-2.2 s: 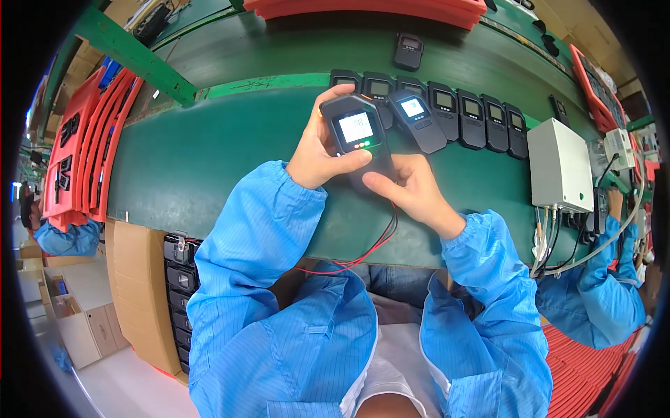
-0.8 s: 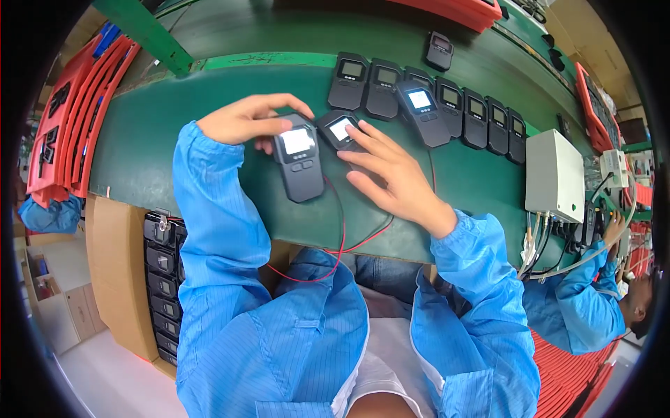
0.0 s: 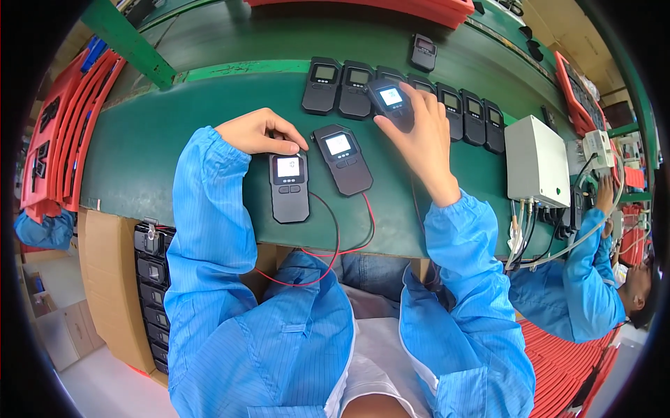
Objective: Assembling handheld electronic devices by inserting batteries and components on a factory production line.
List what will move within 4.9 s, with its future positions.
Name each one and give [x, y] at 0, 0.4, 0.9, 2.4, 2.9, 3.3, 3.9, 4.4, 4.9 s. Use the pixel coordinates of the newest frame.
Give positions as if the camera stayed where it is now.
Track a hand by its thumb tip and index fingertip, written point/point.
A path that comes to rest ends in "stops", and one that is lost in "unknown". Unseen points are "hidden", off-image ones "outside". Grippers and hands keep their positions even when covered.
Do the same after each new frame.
black handheld detector: [343, 160] [343, 160] [348, 164] [353, 169] stops
black handheld detector: [395, 107] [393, 106] [382, 109] [382, 117] [383, 116] [380, 119] [382, 116] stops
left hand: [298, 150]/[307, 149] [308, 130]/[310, 132] [327, 136]/[335, 124] stops
right hand: [387, 120]/[403, 88] [386, 122]/[406, 84] [376, 125]/[398, 86] [372, 114]/[381, 111] [396, 103]/[385, 109] [397, 103]/[385, 112] [401, 102]/[386, 101] [400, 103]/[387, 100] [398, 100]/[382, 100]

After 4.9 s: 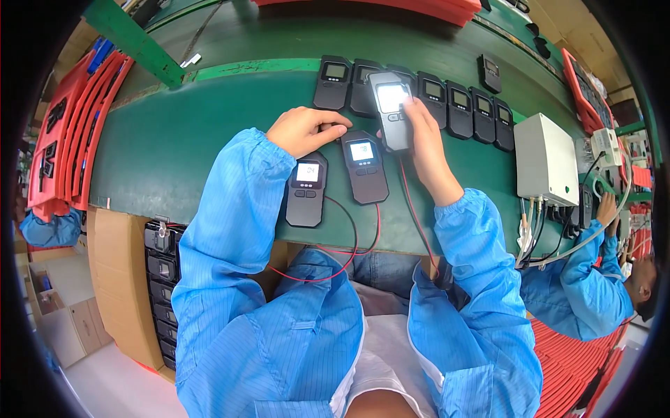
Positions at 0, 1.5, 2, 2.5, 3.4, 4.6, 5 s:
left hand: [342, 130]/[346, 125] [343, 131]/[345, 127] [343, 131]/[345, 127] [343, 131]/[345, 127] [379, 113]/[374, 115] [382, 133]/[376, 125] [384, 127]/[386, 117]

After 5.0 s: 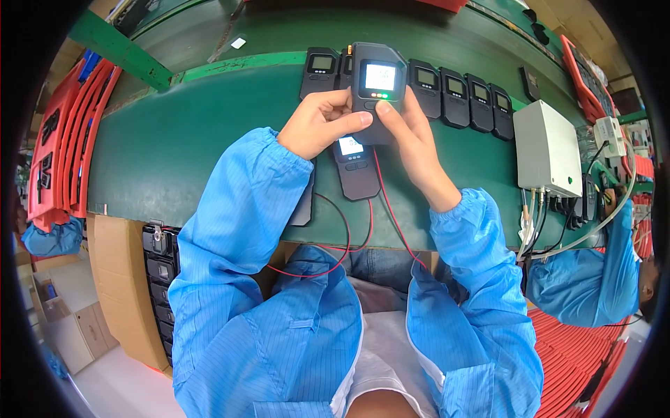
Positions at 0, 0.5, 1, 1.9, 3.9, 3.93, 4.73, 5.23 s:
black handheld detector: [378, 93] [384, 97] [383, 98] [371, 112] [369, 69] [374, 55] hidden hidden
black handheld detector: [319, 71] [319, 71] [319, 71] [319, 71] [319, 71] [319, 71] [323, 84] [297, 63]
left hand: [373, 119]/[376, 108] [375, 138]/[371, 123] [377, 140]/[367, 128] [356, 94]/[353, 101] [341, 79]/[344, 89] [340, 79]/[341, 86] [330, 113]/[327, 72] [299, 79]/[280, 52]
right hand: [381, 104]/[375, 83] [382, 108]/[381, 88] [381, 111]/[379, 86] [394, 99]/[371, 101] [384, 83]/[379, 55] [388, 71]/[383, 46] outside [361, 86]/[368, 80]

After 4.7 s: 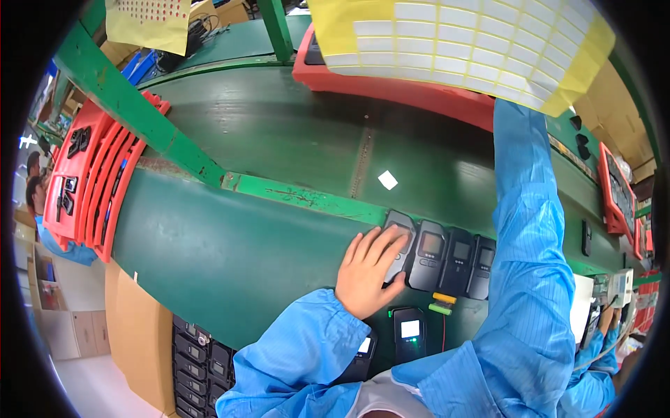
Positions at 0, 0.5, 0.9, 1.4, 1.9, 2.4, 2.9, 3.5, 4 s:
black handheld detector: [397, 242] [371, 202] [387, 203] [418, 242] [419, 254] [422, 258] [411, 270] [450, 267] [446, 283]
yellow-green wired battery pack: [442, 303] [442, 303] [439, 290] [447, 281] [445, 295] [446, 298] [444, 312] hidden hidden
left hand: [398, 275]/[406, 237] [372, 227]/[358, 191] [399, 235]/[381, 187] [427, 281]/[420, 229] [429, 298]/[428, 238] [428, 302]/[431, 242] [418, 301]/[420, 247] [387, 342]/[418, 298] [405, 339]/[431, 298]
right hand: [463, 41]/[470, 34] [438, 272]/[443, 260] [443, 293]/[452, 284] [443, 286]/[455, 266] [426, 301]/[449, 277] [425, 303]/[453, 278] [425, 307]/[442, 292] [454, 283]/[455, 262] [453, 301]/[453, 277]

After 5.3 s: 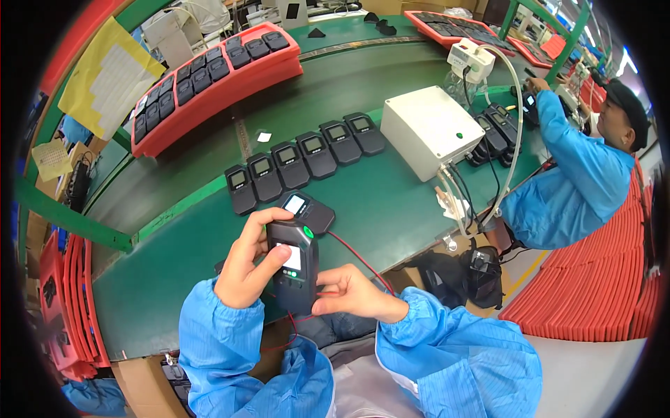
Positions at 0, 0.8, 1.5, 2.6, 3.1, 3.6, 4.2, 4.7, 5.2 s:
black handheld detector: [241, 295] [241, 295] [241, 295] [241, 295] [241, 295] [241, 295] [241, 295] [249, 281] [256, 278]
black handheld detector: [293, 266] [321, 103] stops
black handheld detector: [308, 212] [308, 212] [308, 212] [308, 212] [308, 212] [340, 219] [341, 225] [347, 222] [339, 224]
black handheld detector: [241, 189] [241, 189] [231, 195] [232, 337] [270, 322] [299, 281] [298, 266] stops
yellow-green wired battery pack: hidden [298, 280] [308, 243] [279, 322] hidden hidden hidden hidden hidden
left hand: [289, 251]/[287, 214] [242, 117]/[230, 108] [246, 200]/[229, 168] [284, 364]/[230, 299] [300, 330]/[250, 291] [320, 287]/[281, 247] [283, 276]/[251, 246] [262, 295]/[232, 267] [272, 291]/[251, 262]
right hand: [310, 310]/[295, 293] [314, 293]/[298, 268] [318, 244]/[308, 236] [289, 342]/[279, 321] [324, 259]/[315, 242] [336, 242]/[344, 196] [338, 246]/[353, 194] [345, 247]/[377, 195] [350, 235]/[353, 195]

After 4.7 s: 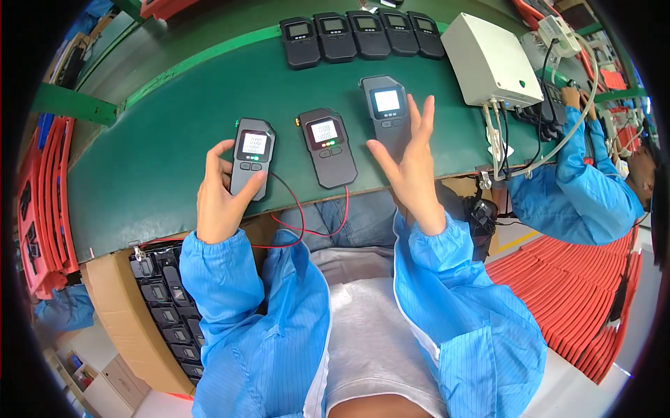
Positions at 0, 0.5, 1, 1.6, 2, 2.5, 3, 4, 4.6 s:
black handheld detector: [251, 158] [267, 151] [257, 181] outside [245, 5] stops
black handheld detector: [388, 115] [378, 114] [378, 111] [378, 111] [378, 111] [378, 111] [378, 111] [381, 104] outside
black handheld detector: [299, 43] [299, 43] [299, 43] [299, 43] [301, 39] [235, 100] [216, 150] [205, 71] [219, 65]
green wired battery pack: hidden hidden hidden [375, 144] [379, 127] [301, 141] [256, 177] hidden hidden
left hand: [260, 178]/[230, 142] [279, 173]/[257, 135] [319, 215]/[272, 139] outside [313, 60]/[297, 31] [224, 119]/[236, 97] [210, 171]/[262, 126] [221, 76]/[211, 61] [247, 81]/[233, 55]
right hand: [376, 142]/[433, 98] [385, 130]/[408, 87] [296, 218]/[285, 185] [394, 155]/[370, 129] [406, 135]/[375, 136] [312, 140]/[307, 138] [258, 183]/[259, 157] [380, 102]/[393, 88] outside

